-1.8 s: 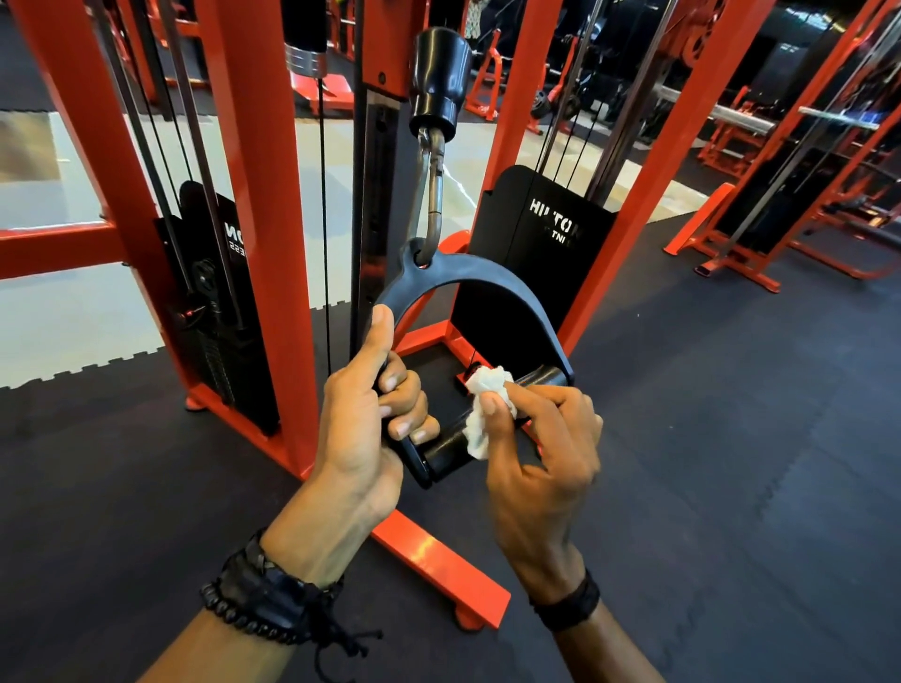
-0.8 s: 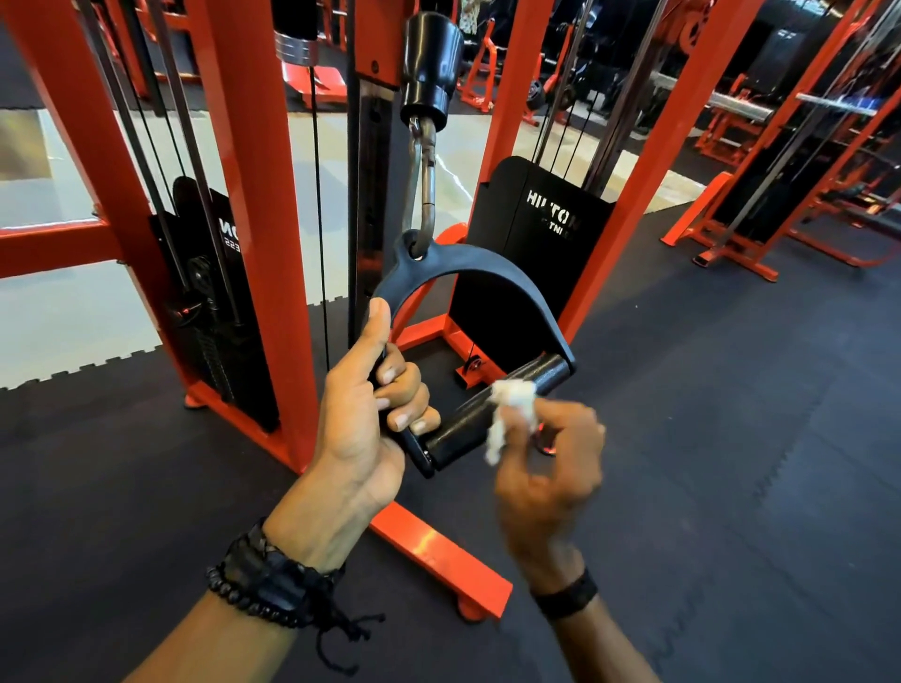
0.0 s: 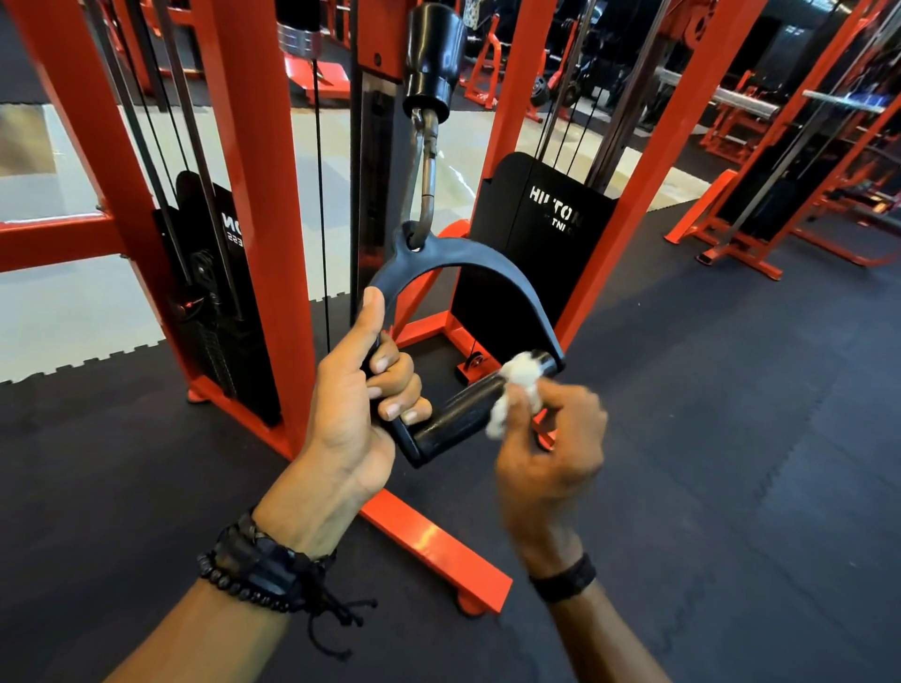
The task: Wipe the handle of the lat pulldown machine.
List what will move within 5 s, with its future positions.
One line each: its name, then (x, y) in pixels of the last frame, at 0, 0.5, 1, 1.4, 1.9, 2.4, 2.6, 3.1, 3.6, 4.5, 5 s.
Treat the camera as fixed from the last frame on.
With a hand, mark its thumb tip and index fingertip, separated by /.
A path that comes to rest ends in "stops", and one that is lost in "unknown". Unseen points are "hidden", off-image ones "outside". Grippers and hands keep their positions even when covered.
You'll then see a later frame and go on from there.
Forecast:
crumpled white wipe: (518, 383) (475, 424) (459, 399) (440, 418) (472, 389) (543, 359) (435, 445) (433, 445) (511, 398) (510, 402) (511, 407)
black D-shaped cable handle: (465, 342) (461, 339) (459, 341) (457, 341) (456, 341) (465, 340) (455, 341) (446, 342) (451, 346) stops
left hand: (376, 287)/(375, 372) (370, 289)/(368, 372) (372, 288)/(369, 372) (373, 290)/(370, 371) (379, 291)/(375, 373) (382, 297)/(384, 379) (375, 293)/(376, 377) (368, 291)/(364, 376) (390, 287)/(376, 359) (404, 256)/(417, 312) (401, 257)/(411, 315)
right hand: (508, 400)/(516, 406) (480, 427)/(491, 427) (475, 392)/(484, 393) (440, 434)/(444, 436) (482, 388)/(484, 404) (540, 373)/(544, 369) (451, 444)/(454, 438) (441, 451)/(445, 447) (524, 386)/(510, 378) (524, 396)/(510, 385) (525, 399)/(509, 389)

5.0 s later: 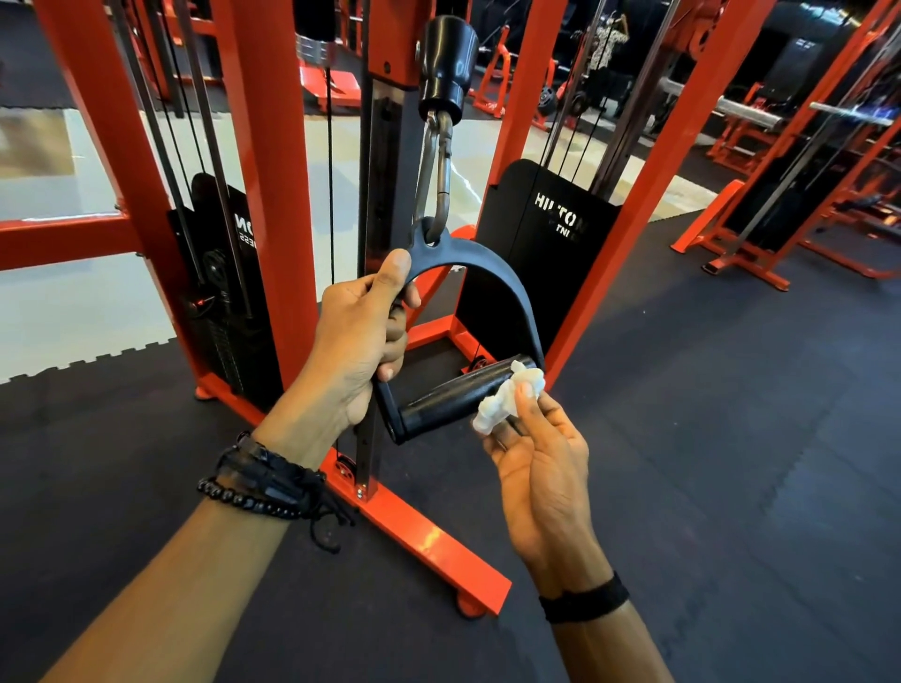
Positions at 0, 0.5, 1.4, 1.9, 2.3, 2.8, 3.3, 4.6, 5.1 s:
crumpled white wipe: (507, 396) (551, 380) (403, 412) (406, 401) (451, 375) (531, 346) (611, 371) outside outside
black D-shaped cable handle: (456, 332) (453, 334) (437, 330) (430, 330) (423, 333) (415, 330) (434, 301) hidden hidden
left hand: (405, 250)/(413, 305) (401, 249)/(410, 304) (385, 258)/(393, 308) (383, 261)/(389, 309) (381, 260)/(386, 308) (373, 256)/(385, 303) (425, 263)/(403, 260) outside (891, 164)/(887, 167)
right hand: (520, 387)/(505, 379) (561, 371)/(567, 369) (411, 412)/(411, 410) (407, 403)/(407, 402) (456, 365)/(452, 372) (548, 329)/(538, 331) (629, 350)/(618, 359) outside outside

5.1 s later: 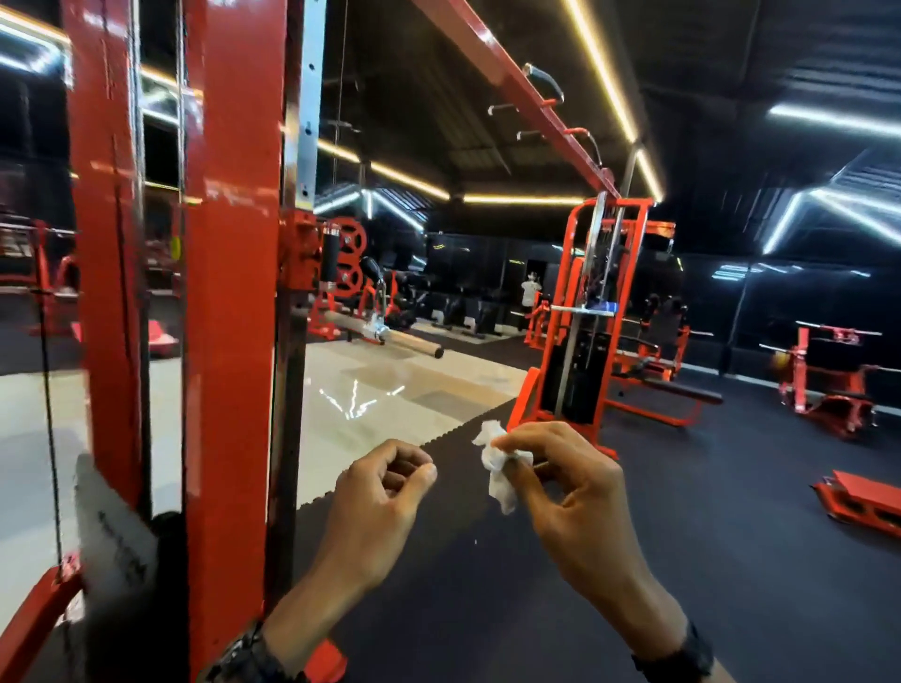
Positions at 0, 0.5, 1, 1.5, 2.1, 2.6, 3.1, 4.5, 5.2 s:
crumpled white wipe: (497, 462) (442, 372) (372, 278) (342, 243) (330, 284) (331, 268) (319, 254) (334, 242) (332, 268)
left hand: (434, 467)/(435, 471) (412, 364)/(412, 365) (355, 294)/(349, 290) (343, 294)/(322, 241) (336, 291)/(325, 232) (330, 294)/(321, 234) (311, 293)/(305, 230) (341, 289)/(324, 241) (338, 290)/(322, 245)
right hand: (506, 463)/(496, 450) (441, 358)/(439, 352) (383, 281)/(379, 279) (346, 243)/(344, 234) (334, 276)/(329, 274) (337, 265)/(334, 263) (324, 250)/(329, 253) (332, 248)/(329, 244) (334, 273)/(319, 271)

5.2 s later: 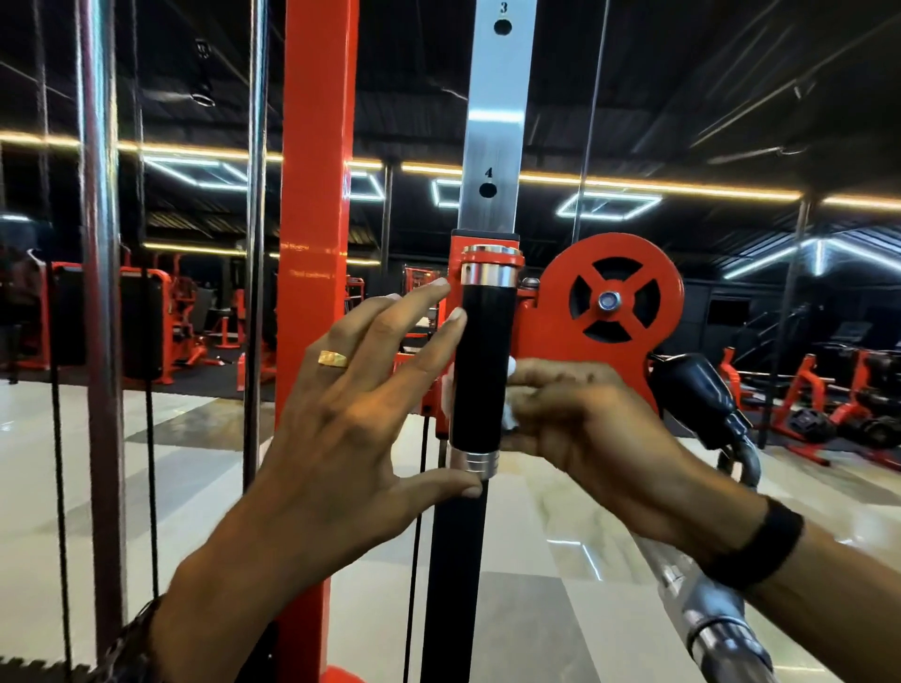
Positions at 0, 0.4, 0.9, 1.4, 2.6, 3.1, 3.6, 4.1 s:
crumpled white wipe: (508, 390) (436, 411) (439, 396) (436, 399) (451, 304) (470, 312) (475, 389) (487, 452)
left hand: (486, 482)/(451, 318) (488, 488)/(421, 300) (447, 412)/(451, 400) (440, 402)/(455, 402) (492, 474)/(438, 291) (490, 470)/(440, 292) (491, 474)/(446, 299) (486, 482)/(456, 313)
right hand: (506, 409)/(466, 397) (498, 362)/(431, 396) (510, 397)/(474, 375) (450, 431)/(468, 379) (467, 279)/(488, 269) (490, 314)/(502, 309) (506, 391)/(508, 380) (508, 421)/(510, 416)

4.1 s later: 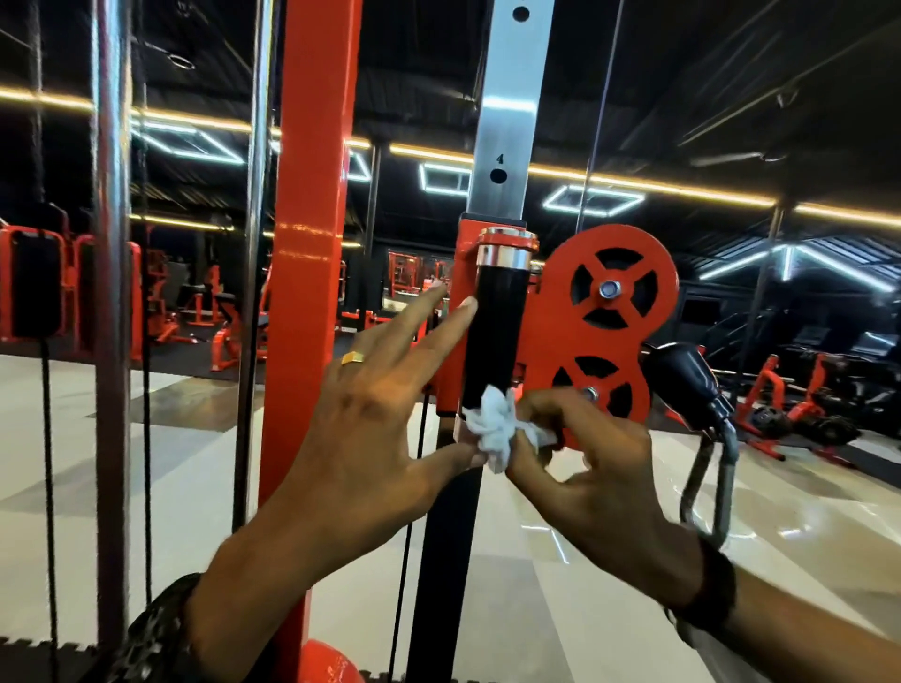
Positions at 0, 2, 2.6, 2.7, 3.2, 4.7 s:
crumpled white wipe: (496, 427) (758, 662) (693, 636) (695, 626) outside (712, 613)
straight knurled metal pulldown bar: (697, 622) (794, 632) (781, 627) (780, 620) (754, 602) (853, 644)
left hand: (495, 454)/(473, 294) outside outside outside outside outside
right hand: (516, 399)/(518, 394) (759, 661)/(747, 627) (695, 635)/(700, 601) (704, 625)/(697, 594) outside (724, 623)/(716, 602)

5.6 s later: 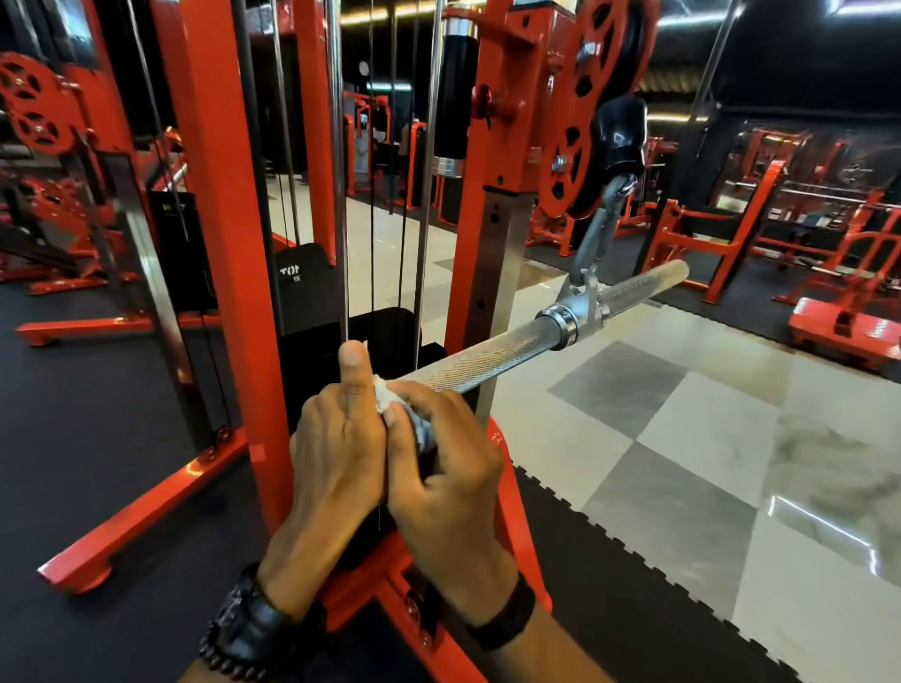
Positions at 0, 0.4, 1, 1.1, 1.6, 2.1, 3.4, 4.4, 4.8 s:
crumpled white wipe: (397, 408) (539, 352) (489, 347) (378, 393) (477, 352) (549, 331) (542, 336) (373, 401) (511, 343)
straight knurled metal pulldown bar: (579, 313) (577, 312) (569, 318) (569, 316) (567, 318) (566, 310) (567, 308) (563, 322) (555, 309)
left hand: (349, 348)/(379, 433) (371, 349)/(387, 436) (378, 399)/(367, 359) (370, 403)/(364, 360) (366, 392)/(368, 367) (369, 398)/(362, 354) (377, 379)/(378, 357) (336, 352)/(350, 407) (367, 385)/(366, 342)
right hand: (406, 401)/(405, 384) (518, 345)/(528, 342) (470, 361)/(476, 344) (379, 407)/(382, 382) (468, 359)/(471, 348) (557, 326)/(559, 319) (529, 339)/(534, 335) (404, 388)/(409, 377) (497, 345)/(506, 336)

